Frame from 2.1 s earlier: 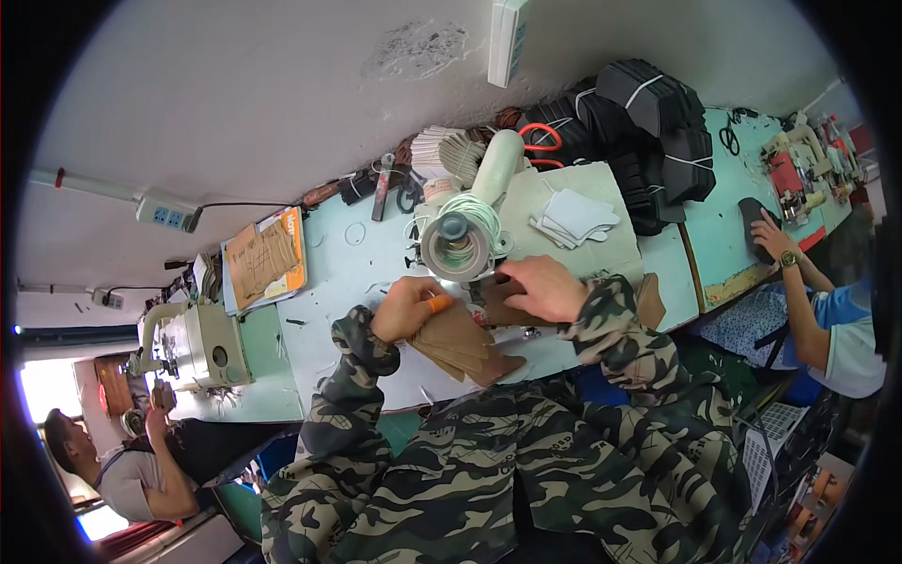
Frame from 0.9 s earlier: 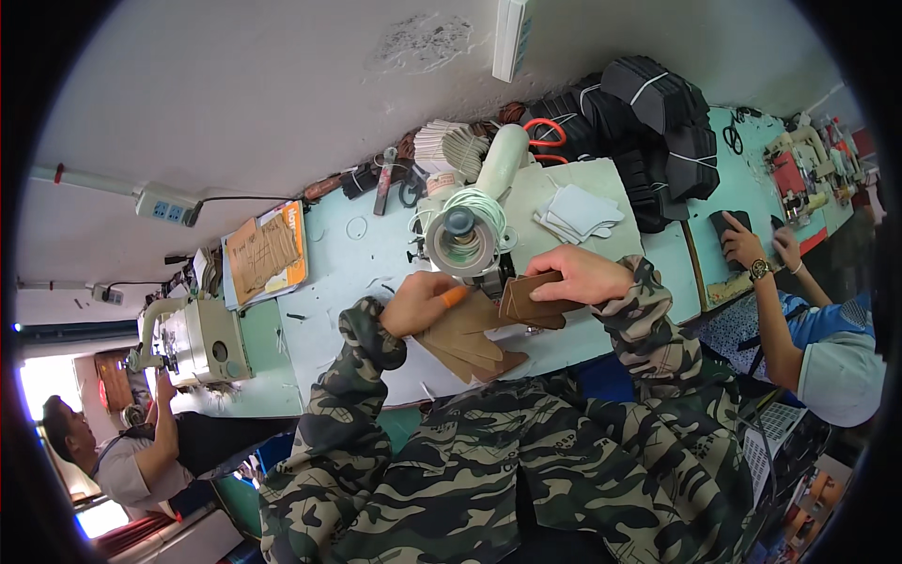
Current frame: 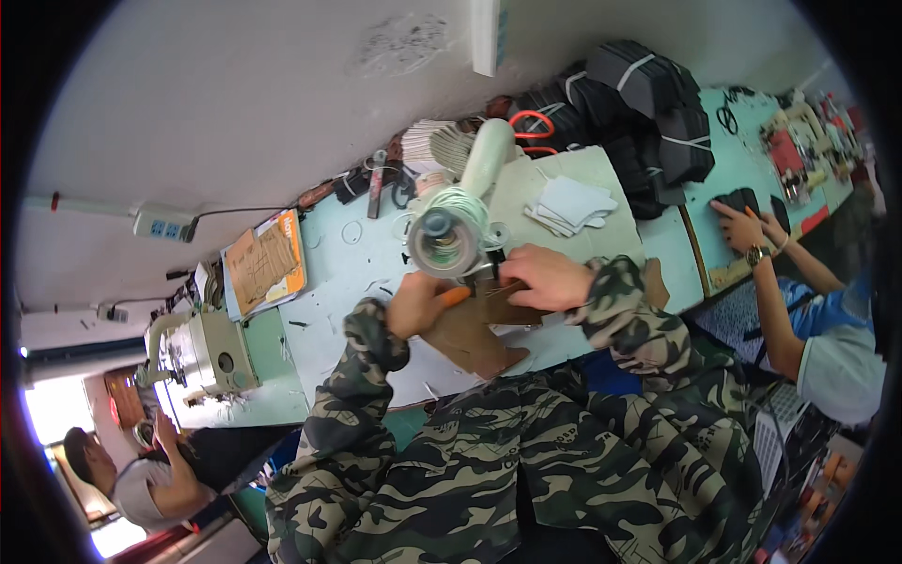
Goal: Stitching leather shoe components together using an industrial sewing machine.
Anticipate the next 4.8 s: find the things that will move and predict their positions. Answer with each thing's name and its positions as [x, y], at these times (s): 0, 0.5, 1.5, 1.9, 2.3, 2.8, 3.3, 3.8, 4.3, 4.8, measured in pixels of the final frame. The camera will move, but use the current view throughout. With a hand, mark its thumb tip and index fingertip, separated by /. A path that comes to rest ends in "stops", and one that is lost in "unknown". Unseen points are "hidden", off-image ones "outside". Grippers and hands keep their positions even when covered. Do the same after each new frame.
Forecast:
fanned stack of brown leather pieces: [462, 334] [458, 327] [460, 318] [499, 304] [522, 298] hidden hidden hidden hidden hidden
stack of brown leather pieces: [505, 361] [505, 361] [505, 361] [505, 361] [505, 361] [502, 363] [475, 331] [438, 341] [447, 336] [448, 335]
left hand: [460, 292]/[459, 286] [454, 296]/[447, 296] [447, 307]/[450, 294] [455, 288]/[453, 275] [477, 345]/[477, 331] [497, 373]/[486, 361] [452, 309]/[461, 307] [449, 299]/[448, 306] [449, 298]/[450, 297] [448, 291]/[448, 290]
right hand: [515, 300]/[511, 284] [541, 288]/[536, 275] [512, 296]/[502, 278] [535, 297]/[520, 281] [523, 281]/[517, 263] [560, 244]/[580, 188] [489, 323]/[495, 304] [496, 318]/[500, 296] [521, 291]/[523, 274] [521, 290]/[516, 272]

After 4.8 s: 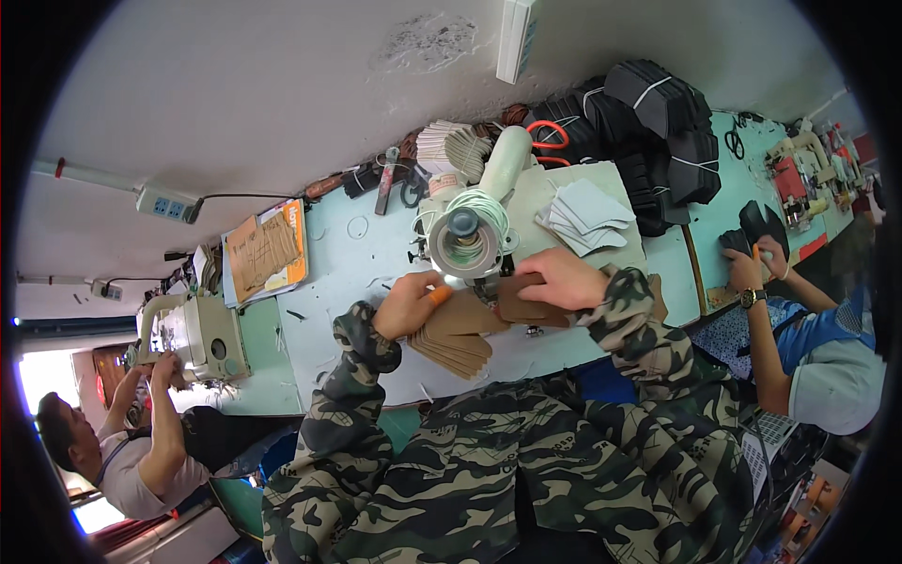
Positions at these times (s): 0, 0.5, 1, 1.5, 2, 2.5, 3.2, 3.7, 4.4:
stack of brown leather pieces: [457, 336] [452, 340] [456, 336] [455, 340] [461, 343] [477, 344] [461, 339] [461, 331] [466, 324]
left hand: [451, 292]/[451, 292] [448, 304]/[449, 305] [451, 296]/[449, 293] [458, 292]/[456, 293] [453, 304]/[452, 304] [458, 311]/[468, 307] [447, 300]/[451, 300] [445, 301]/[442, 298] [456, 286]/[457, 281]
right hand: [526, 296]/[521, 278] [520, 295]/[516, 277] [544, 297]/[539, 281] [529, 303]/[520, 284] [582, 229]/[593, 202] [482, 327]/[484, 326] [509, 306]/[504, 272] [527, 304]/[530, 286] [524, 297]/[521, 281]

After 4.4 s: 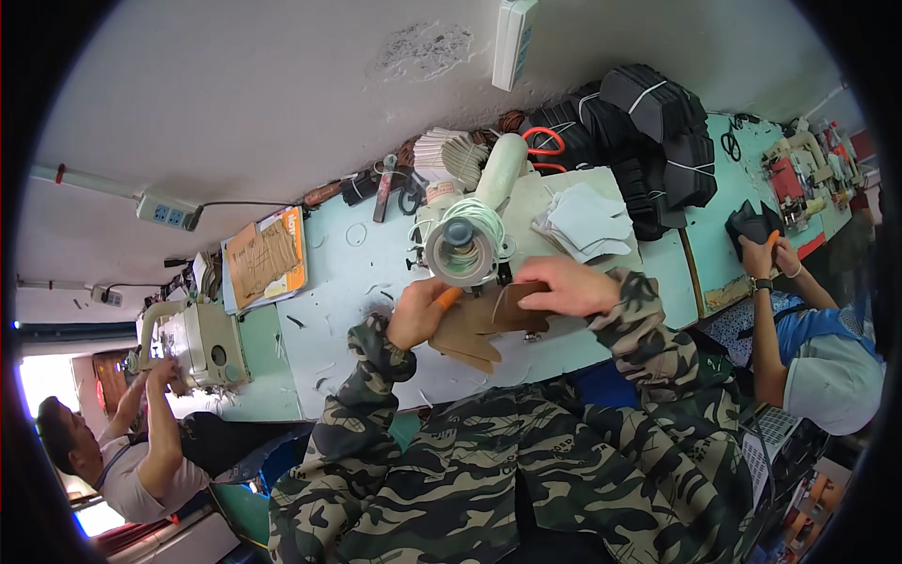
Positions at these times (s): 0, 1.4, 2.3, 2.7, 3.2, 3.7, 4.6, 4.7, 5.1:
stack of brown leather pieces: [465, 330] [476, 340] [475, 334] [491, 314] hidden hidden hidden hidden hidden
pile of white-faced leather pieces: [585, 221] [585, 221] [585, 221] [585, 221] [584, 221] [596, 236] [621, 266] [645, 260] [659, 314]
left hand: [455, 292]/[456, 287] [466, 314]/[465, 311] [453, 313]/[457, 319] [456, 285]/[456, 285] [562, 301]/[540, 269] [579, 240]/[548, 215] [578, 295]/[569, 223] [595, 285]/[598, 221] [647, 307]/[631, 297]
right hand: [522, 303]/[519, 286] [490, 323]/[485, 309] [514, 303]/[513, 281] [519, 315]/[518, 301] [582, 215]/[603, 169] [576, 218]/[577, 201] [583, 281]/[592, 235] [597, 266]/[609, 227] [637, 323]/[644, 324]

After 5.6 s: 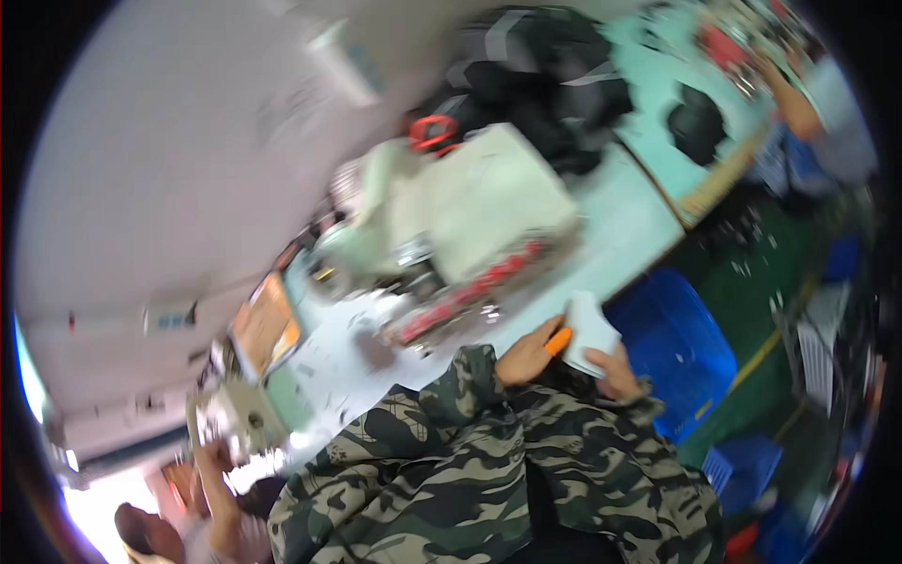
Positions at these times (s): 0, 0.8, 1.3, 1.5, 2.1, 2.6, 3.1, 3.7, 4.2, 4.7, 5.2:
pile of white-faced leather pieces: [589, 333] [365, 391] [346, 388] [341, 395] [339, 402] [280, 380] [230, 363] hidden hidden [230, 361] [230, 361]
thick bundle of white leather pieces: [348, 183] [348, 183] [348, 183] [348, 183] [348, 183] [348, 183] [348, 183] [375, 164] [305, 197] [391, 451] [410, 454]
rubber band: [318, 281] [318, 281] [346, 343] [344, 348] [338, 364] [332, 379] hidden hidden hidden hidden hidden
left hand: [564, 337]/[560, 318] [336, 301]/[325, 288] [354, 334]/[355, 332] [345, 387]/[344, 371] [288, 412]/[278, 359] [324, 389]/[309, 350] [243, 373]/[234, 368] [375, 196]/[368, 144] [316, 208]/[311, 179] [406, 440]/[403, 422] [377, 359]/[376, 350]
right hand: [585, 353]/[580, 323] [399, 410]/[381, 342] [367, 412]/[366, 341] [364, 410]/[368, 381] [365, 414]/[362, 366] [313, 383]/[332, 339] [383, 384]/[383, 361] [461, 366]/[470, 344] [443, 377]/[451, 349] [439, 431]/[419, 393] [449, 468]/[425, 401]

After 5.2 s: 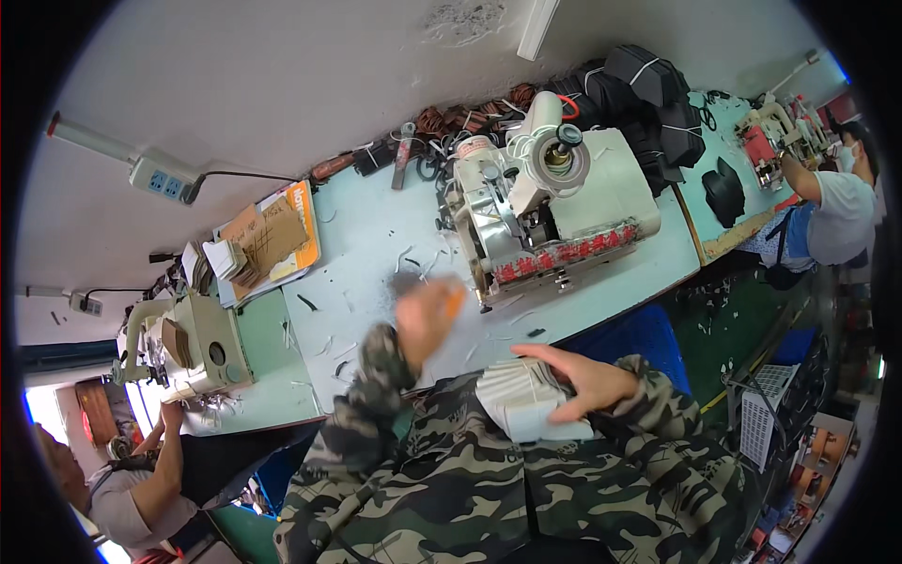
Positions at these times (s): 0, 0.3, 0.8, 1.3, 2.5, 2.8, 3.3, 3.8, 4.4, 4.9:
thick bundle of white leather pieces: [528, 399] [525, 388] [508, 402] [389, 273] [382, 313] [391, 311] [413, 320] [413, 314] [382, 289] [413, 350]
left hand: [458, 297]/[455, 287] [513, 390]/[525, 354] [505, 404]/[492, 372] [418, 351]/[412, 367] [390, 308]/[362, 283] [403, 320]/[382, 281] [353, 311]/[333, 294] [399, 297]/[402, 286] [448, 329]/[449, 300] [386, 270]/[446, 268]
right hand: [552, 423]/[515, 351] [532, 385]/[489, 351] [522, 427]/[475, 375] [418, 301]/[417, 233] [403, 340]/[402, 279] [393, 307]/[408, 286] [434, 335]/[434, 288] [438, 335]/[429, 294] [396, 332]/[392, 312] [432, 361]/[423, 356]

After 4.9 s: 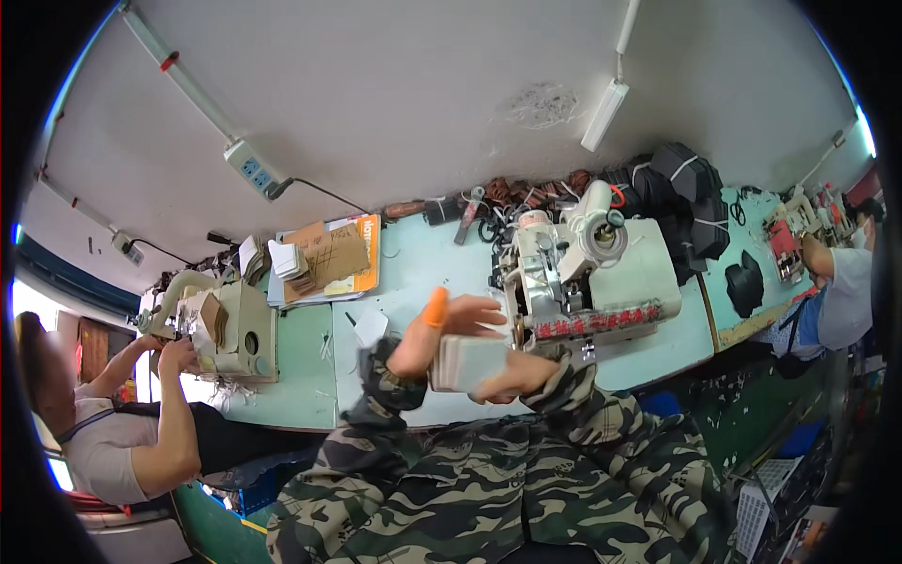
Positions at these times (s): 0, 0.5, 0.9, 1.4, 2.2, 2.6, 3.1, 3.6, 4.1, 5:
thick bundle of white leather pieces: [469, 364] [493, 373] [480, 348] [456, 397] [401, 327] [433, 332] [419, 340] [411, 287] [423, 339] [394, 341]
left hand: [459, 298]/[501, 309] [506, 355]/[489, 306] [483, 321]/[483, 290] [465, 401]/[476, 365] [407, 330]/[401, 319] [435, 334]/[441, 330] [419, 344]/[416, 330] [408, 293]/[406, 280] [429, 345]/[429, 328] [400, 343]/[402, 327]
right hand: [472, 385]/[463, 382] [475, 372]/[456, 366] [471, 370]/[455, 363] [489, 413]/[462, 391] [417, 355]/[420, 329] [447, 352]/[448, 341] [483, 355]/[481, 355] [484, 371]/[497, 358] [429, 373]/[436, 334] [412, 362]/[418, 349]

